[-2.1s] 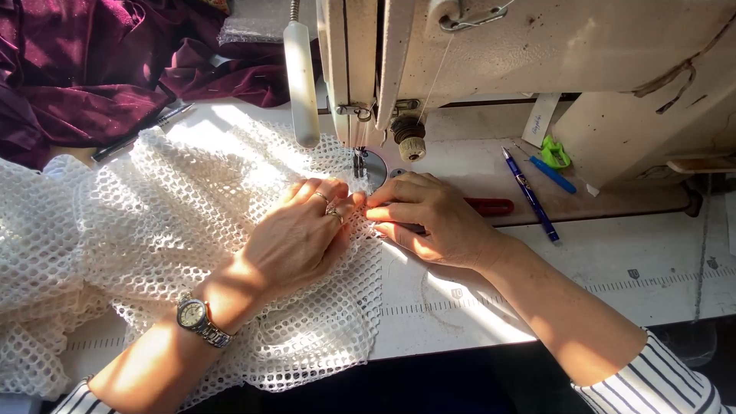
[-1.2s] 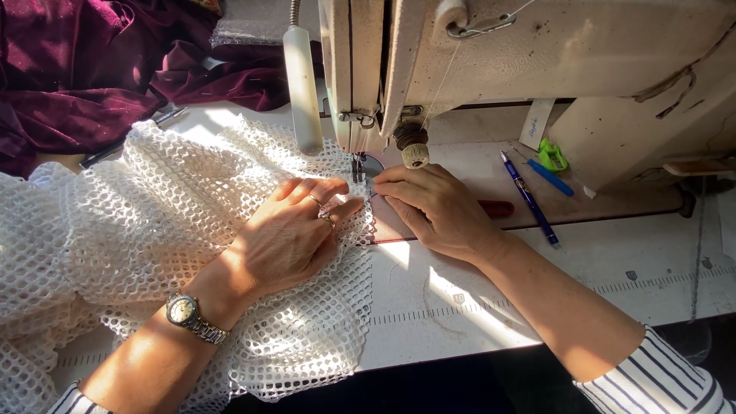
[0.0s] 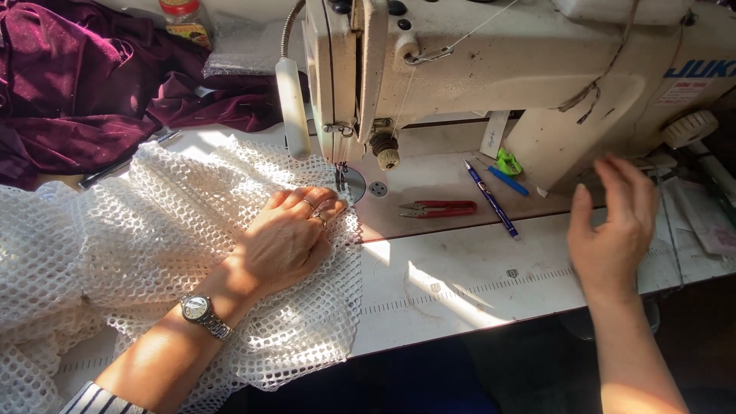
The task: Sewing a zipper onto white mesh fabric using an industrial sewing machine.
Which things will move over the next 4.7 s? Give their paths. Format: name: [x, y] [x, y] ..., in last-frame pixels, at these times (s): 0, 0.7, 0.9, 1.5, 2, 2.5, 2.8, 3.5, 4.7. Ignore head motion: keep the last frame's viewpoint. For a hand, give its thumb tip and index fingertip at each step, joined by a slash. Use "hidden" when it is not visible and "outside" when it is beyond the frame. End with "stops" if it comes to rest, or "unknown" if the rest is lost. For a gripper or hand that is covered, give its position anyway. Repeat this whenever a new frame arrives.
sewing machine reverse lever: [614, 162] [620, 165] [616, 165] [606, 180] [605, 180] [624, 166] stops
left hand: [324, 234]/[343, 210] [326, 234]/[344, 207] [325, 235]/[343, 208] [323, 232]/[347, 202] [321, 238]/[345, 211] [326, 239]/[347, 212] [325, 238]/[329, 225] [319, 227]/[327, 211] [320, 222]/[326, 214]
right hand: [586, 186]/[596, 162] [587, 197]/[623, 161] [587, 197]/[624, 161] [599, 202]/[600, 181] [598, 201]/[599, 180] [524, 187]/[528, 164] [367, 209]/[350, 208] [364, 200]/[347, 197] [367, 200]/[348, 198]

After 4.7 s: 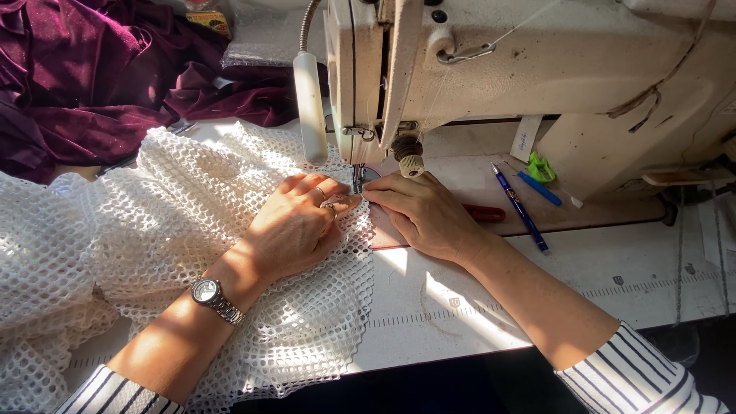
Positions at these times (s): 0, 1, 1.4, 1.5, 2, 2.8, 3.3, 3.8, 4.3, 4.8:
white mesh fabric: [190, 221] [162, 225] [166, 225] [167, 225] [166, 223] [157, 238] [180, 253] [198, 241] [196, 233] [172, 230]
red thread snips: [482, 214] [382, 167] [341, 170] [343, 169] [391, 173] [454, 178] stops
left hand: [334, 225]/[341, 216] [337, 159]/[329, 154] [339, 155]/[331, 149] [338, 155]/[331, 150] [338, 156]/[332, 151] [305, 187]/[305, 161] [299, 274]/[301, 276] [320, 273]/[329, 234] [307, 253]/[315, 216] [301, 220]/[309, 200]
right hand: [385, 203]/[365, 200] [403, 176]/[403, 180] [349, 150]/[363, 158] [349, 152]/[366, 155] [342, 159]/[369, 141] [383, 264]/[378, 256] [365, 334]/[350, 321] [371, 331]/[359, 319] [368, 335]/[352, 314] [290, 351]/[282, 276]

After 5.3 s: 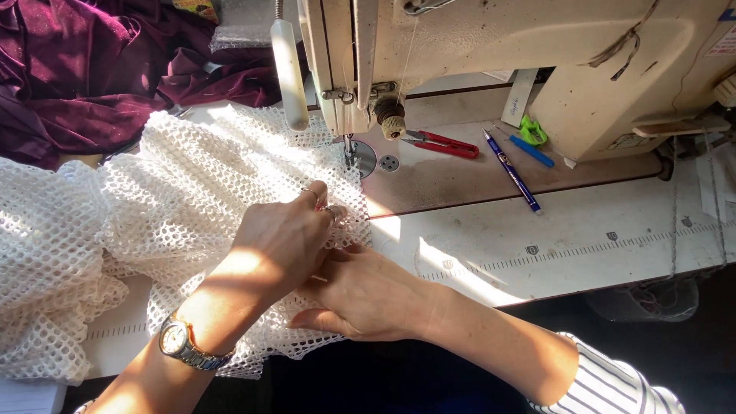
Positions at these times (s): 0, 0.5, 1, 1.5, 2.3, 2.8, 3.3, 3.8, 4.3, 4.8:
white mesh fabric: [190, 207] [194, 210] [193, 212] [185, 210] [184, 205] [189, 202] [189, 204] [187, 199] [185, 197] [158, 214]
left hand: [319, 231]/[322, 231] [327, 233]/[337, 229] [328, 238]/[344, 232] [371, 262]/[350, 221] [357, 260]/[349, 216] [352, 243]/[346, 205] [352, 244]/[347, 204] [350, 243]/[344, 209] [348, 219]/[343, 184] [266, 264]/[261, 256]
right hand: [293, 323]/[298, 291] [306, 325]/[324, 304] [306, 330]/[328, 308] [376, 223]/[361, 219] [375, 193]/[356, 195] [377, 179]/[359, 181] [376, 183]/[362, 186] [370, 196]/[357, 197] [373, 188]/[355, 178] [359, 278]/[346, 268]

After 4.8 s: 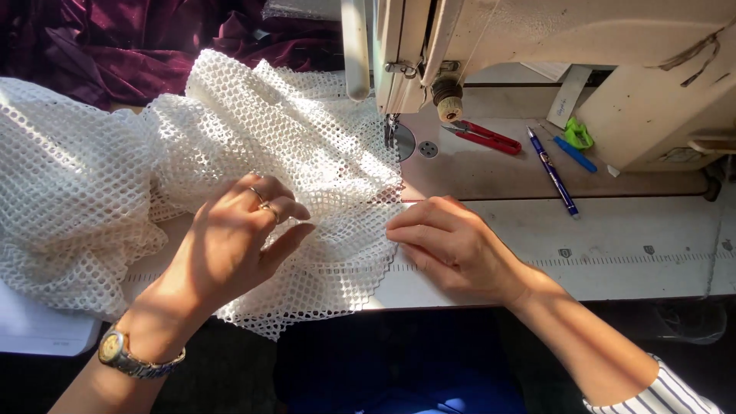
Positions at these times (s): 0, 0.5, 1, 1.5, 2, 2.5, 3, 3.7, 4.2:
white mesh fabric: [219, 161] [219, 159] [239, 154] [245, 156] stops
left hand: [309, 225]/[304, 217] [302, 177]/[305, 177] [340, 203]/[349, 180] [373, 239]/[381, 206] [355, 230]/[384, 197] [367, 241]/[382, 215] [370, 231]/[383, 212] [351, 231]/[380, 198] [361, 231]/[385, 207]
right hand: [401, 250]/[388, 239] [389, 306]/[359, 270] [390, 306]/[368, 272] [396, 308]/[369, 276] [397, 307]/[373, 277] [397, 306]/[374, 276] [397, 306]/[374, 276] [396, 308]/[375, 277] [399, 302]/[378, 274]

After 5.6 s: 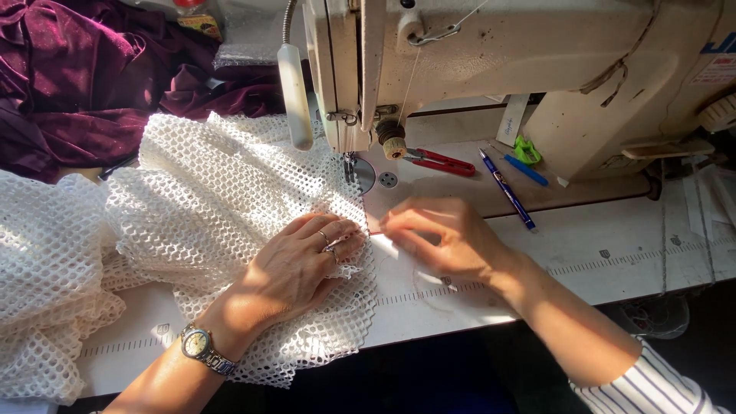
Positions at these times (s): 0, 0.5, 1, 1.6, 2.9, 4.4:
right hand: [392, 234]/[382, 236] [381, 192]/[371, 190] [379, 197]/[364, 199] [372, 197]/[359, 197] stops

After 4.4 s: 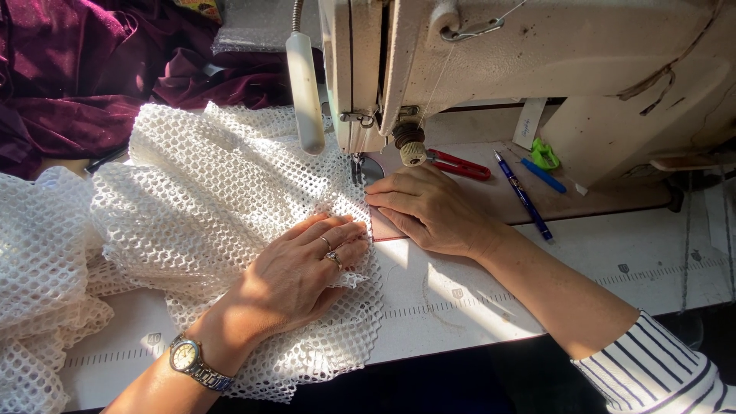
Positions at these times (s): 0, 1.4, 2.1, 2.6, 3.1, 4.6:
white mesh fabric: [190, 213] [186, 205] [181, 210] [176, 228] [180, 258] [207, 240]
left hand: [345, 289]/[364, 247] [347, 255]/[356, 218] [349, 232]/[352, 199] [249, 320]/[256, 315] outside [365, 277]/[367, 256]
right hand: [381, 208]/[370, 206] [381, 205]/[365, 197] [382, 266]/[372, 257] [354, 339]/[333, 313] [377, 384]/[378, 355] [382, 409]/[363, 350]

